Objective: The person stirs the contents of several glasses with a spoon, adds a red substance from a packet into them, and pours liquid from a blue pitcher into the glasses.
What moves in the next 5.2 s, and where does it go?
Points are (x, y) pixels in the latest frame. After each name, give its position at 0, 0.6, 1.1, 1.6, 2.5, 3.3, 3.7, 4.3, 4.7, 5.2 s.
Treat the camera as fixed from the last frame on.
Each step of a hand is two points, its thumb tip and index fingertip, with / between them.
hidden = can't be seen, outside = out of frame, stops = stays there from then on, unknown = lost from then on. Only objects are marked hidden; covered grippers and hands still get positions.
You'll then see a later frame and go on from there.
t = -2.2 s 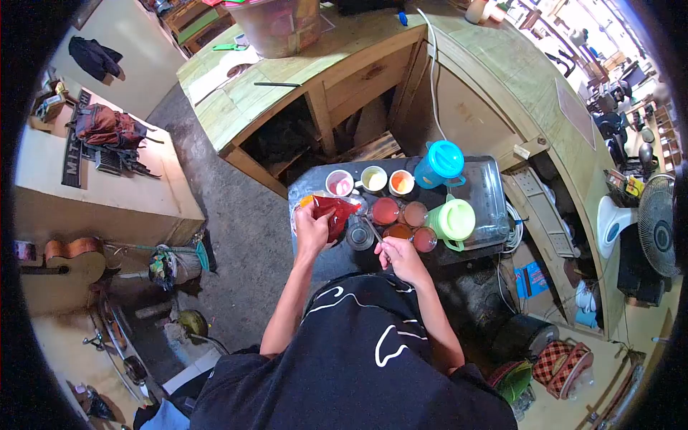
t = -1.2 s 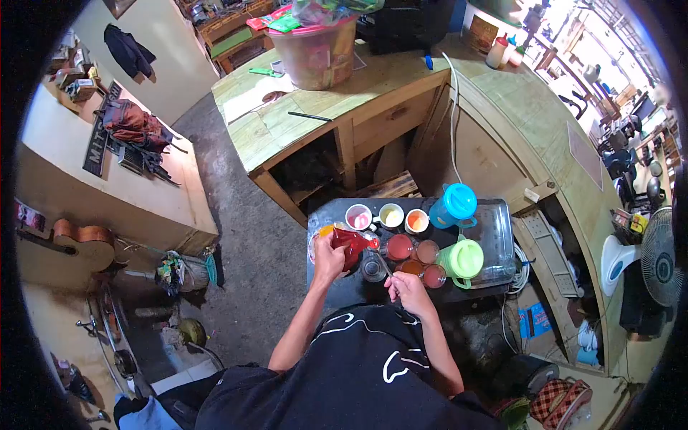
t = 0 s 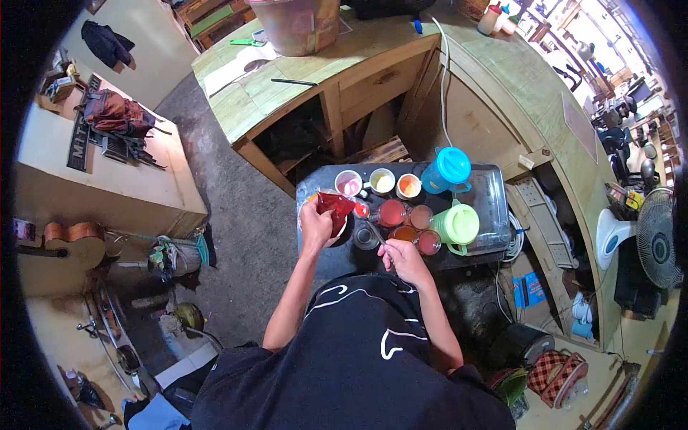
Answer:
metal spoon: (373, 228) (380, 231) (391, 245) (376, 226) hidden hidden hidden hidden hidden (371, 235)
left hand: (331, 209)/(334, 200) (322, 213)/(322, 203) (326, 222)/(320, 206) (354, 250)/(352, 228) (366, 250)/(356, 224) stops
right hand: (387, 247)/(384, 257) (394, 251)/(389, 259) (408, 260)/(405, 267) (381, 239)/(385, 243) (362, 226)/(363, 233) (365, 236)/(367, 230) (366, 240)/(365, 236) (365, 243)/(363, 240) (372, 230)/(372, 227) (370, 234)/(377, 234)

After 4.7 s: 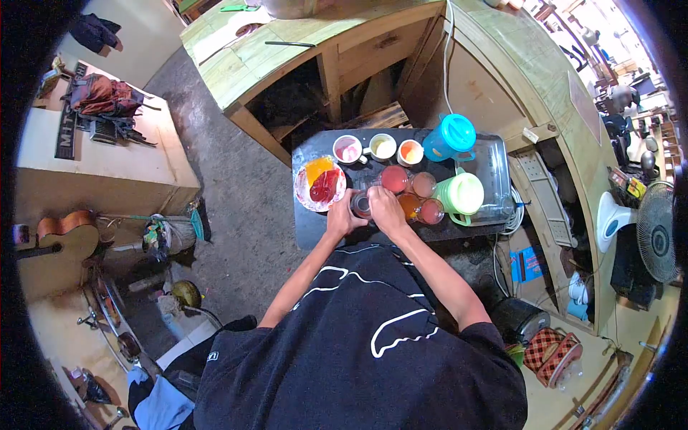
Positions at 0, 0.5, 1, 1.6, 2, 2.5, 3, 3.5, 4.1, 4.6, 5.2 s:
metal spoon: hidden (372, 203) (379, 201) (387, 199) (393, 197) (409, 174) (417, 153) stops
left hand: (366, 220)/(358, 192) (366, 220)/(358, 193) (367, 220)/(357, 194) (373, 218)/(357, 197) (379, 221)/(358, 199) (349, 201)/(344, 187) (358, 186)/(362, 182) (352, 190)/(354, 189) stops
right hand: (374, 197)/(374, 195) (371, 202)/(379, 202) (370, 200)/(371, 199) (367, 199)/(373, 206) (402, 192)/(398, 203) (440, 174)/(427, 179) (439, 154)/(430, 153) (429, 151)/(427, 152) (420, 154)/(417, 151) (421, 159)/(418, 159) (422, 153)/(418, 156)

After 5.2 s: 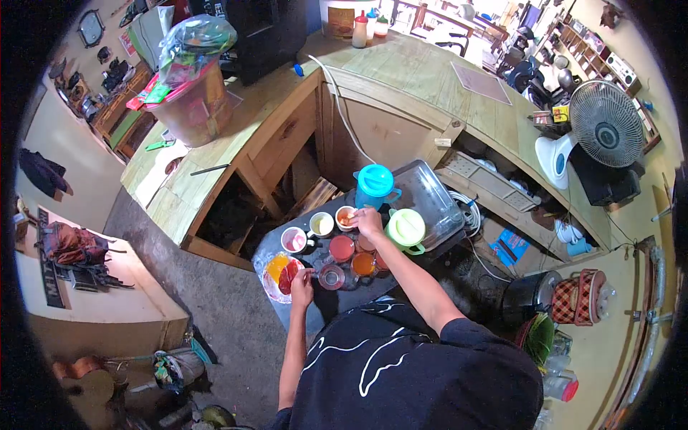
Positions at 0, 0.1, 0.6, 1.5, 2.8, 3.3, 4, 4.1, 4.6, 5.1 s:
metal spoon: (351, 218) (352, 218) (354, 218) (357, 213) (353, 262) (349, 268) (337, 267) stops
left hand: (309, 274)/(312, 271) (309, 274)/(312, 270) (310, 274)/(312, 270) (311, 275)/(313, 270) (315, 282)/(316, 275) (323, 289)/(321, 274) stops
right hand: (355, 213)/(353, 217) (358, 211)/(354, 216) (368, 210)/(364, 212) (369, 209)/(369, 210) (363, 249)/(357, 253) (355, 268)/(353, 262) (425, 238)/(416, 247) (426, 237)/(422, 249) (430, 236)/(428, 249) (415, 189)/(408, 193)

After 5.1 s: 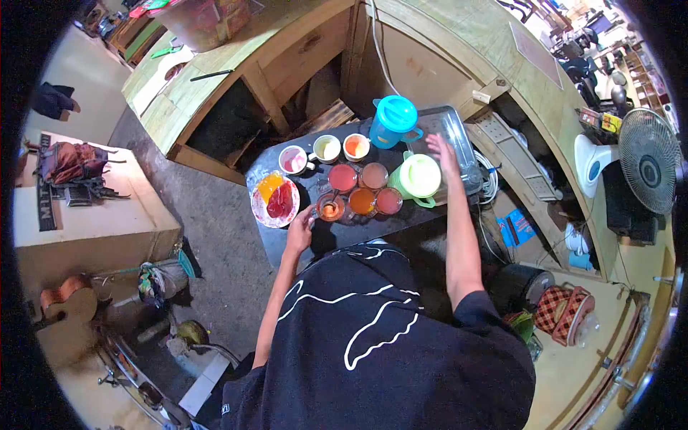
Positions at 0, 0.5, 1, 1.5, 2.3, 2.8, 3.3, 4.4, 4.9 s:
blue lidded pitcher: (393, 121) (392, 120) (392, 110) (423, 98) (373, 236) (376, 231) stops
right hand: (440, 135)/(430, 137) (408, 117)/(410, 127) (413, 106)/(414, 114) (466, 111)/(467, 128) (396, 253)/(399, 256) (395, 247)/(409, 261) (393, 248)/(409, 262) (392, 245)/(410, 259) (391, 243)/(407, 260)

